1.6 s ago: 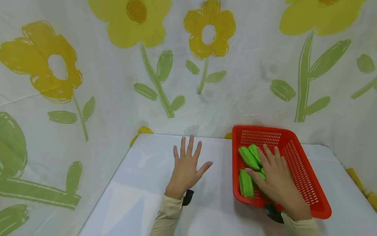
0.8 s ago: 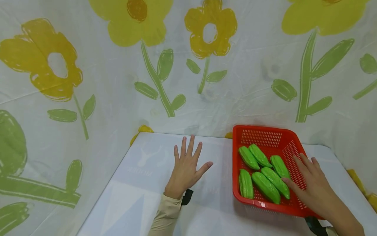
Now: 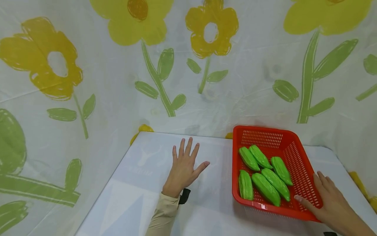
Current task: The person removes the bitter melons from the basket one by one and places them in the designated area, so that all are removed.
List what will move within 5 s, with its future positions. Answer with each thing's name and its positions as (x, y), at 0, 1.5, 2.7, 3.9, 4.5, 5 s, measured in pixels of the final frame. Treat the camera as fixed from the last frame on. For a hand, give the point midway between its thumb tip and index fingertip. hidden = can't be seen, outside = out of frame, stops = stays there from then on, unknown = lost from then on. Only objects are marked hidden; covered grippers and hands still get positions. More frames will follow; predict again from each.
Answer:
left hand: (202, 154) (207, 153) (249, 144) (247, 158) stops
right hand: (307, 184) (296, 176) unknown

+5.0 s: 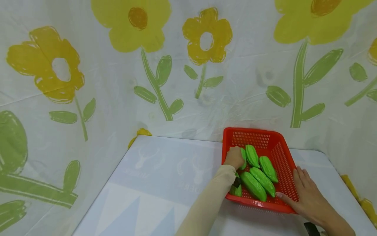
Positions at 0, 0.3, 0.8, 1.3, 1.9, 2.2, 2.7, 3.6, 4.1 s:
green bitter melon: (243, 158) (243, 157) (246, 156) (247, 152) (241, 151) (238, 150) (229, 149) (210, 149) (204, 150)
left hand: (241, 161) (242, 160) (243, 160) (245, 154) (238, 151) (234, 151) (225, 149) (206, 149) (199, 151)

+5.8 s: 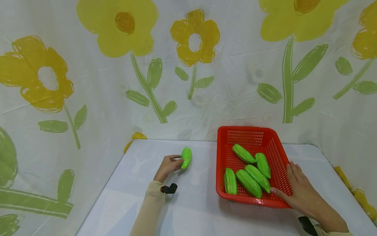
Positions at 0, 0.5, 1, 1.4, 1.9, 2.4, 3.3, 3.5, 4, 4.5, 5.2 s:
left hand: (182, 159) (181, 159) (180, 160) (180, 160) (175, 157) (175, 152) (186, 137) (191, 134) (207, 130) (228, 134) (245, 144)

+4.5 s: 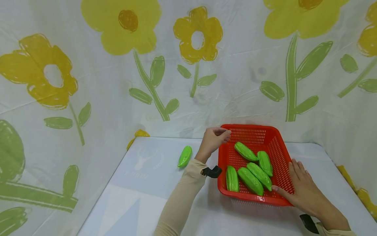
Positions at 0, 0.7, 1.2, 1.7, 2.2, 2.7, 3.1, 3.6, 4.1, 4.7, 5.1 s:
green bitter melon: (245, 151) (245, 151) (245, 151) (248, 153) (247, 151) (246, 151) (246, 151) (246, 151) (247, 149) (245, 145) (244, 143)
left hand: (230, 132) (247, 142) (247, 146) (245, 150) (244, 152) (246, 152) (247, 153) (246, 153) (246, 151) (246, 148) (244, 144)

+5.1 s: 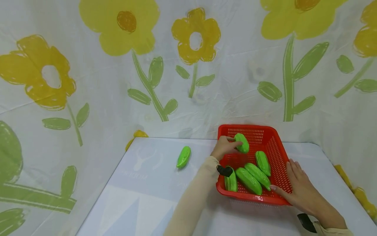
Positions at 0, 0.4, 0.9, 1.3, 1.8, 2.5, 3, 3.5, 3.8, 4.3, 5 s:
green bitter melon: (242, 143) (237, 142) (230, 139) (223, 139) (215, 139) (201, 140) (192, 140) (185, 141) (180, 143) (175, 147) (174, 151)
left hand: (242, 144) (235, 142) (227, 139) (219, 138) (210, 139) (196, 140) (187, 140) (179, 142) (175, 143) (170, 147) (168, 151)

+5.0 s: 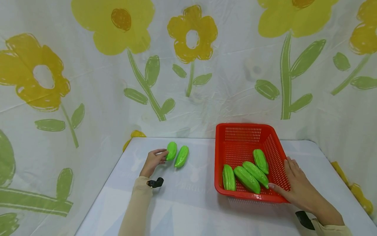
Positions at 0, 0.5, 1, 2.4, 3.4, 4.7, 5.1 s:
left hand: (166, 151) (166, 153) (166, 154) (168, 155) (163, 148) (195, 145) (210, 150)

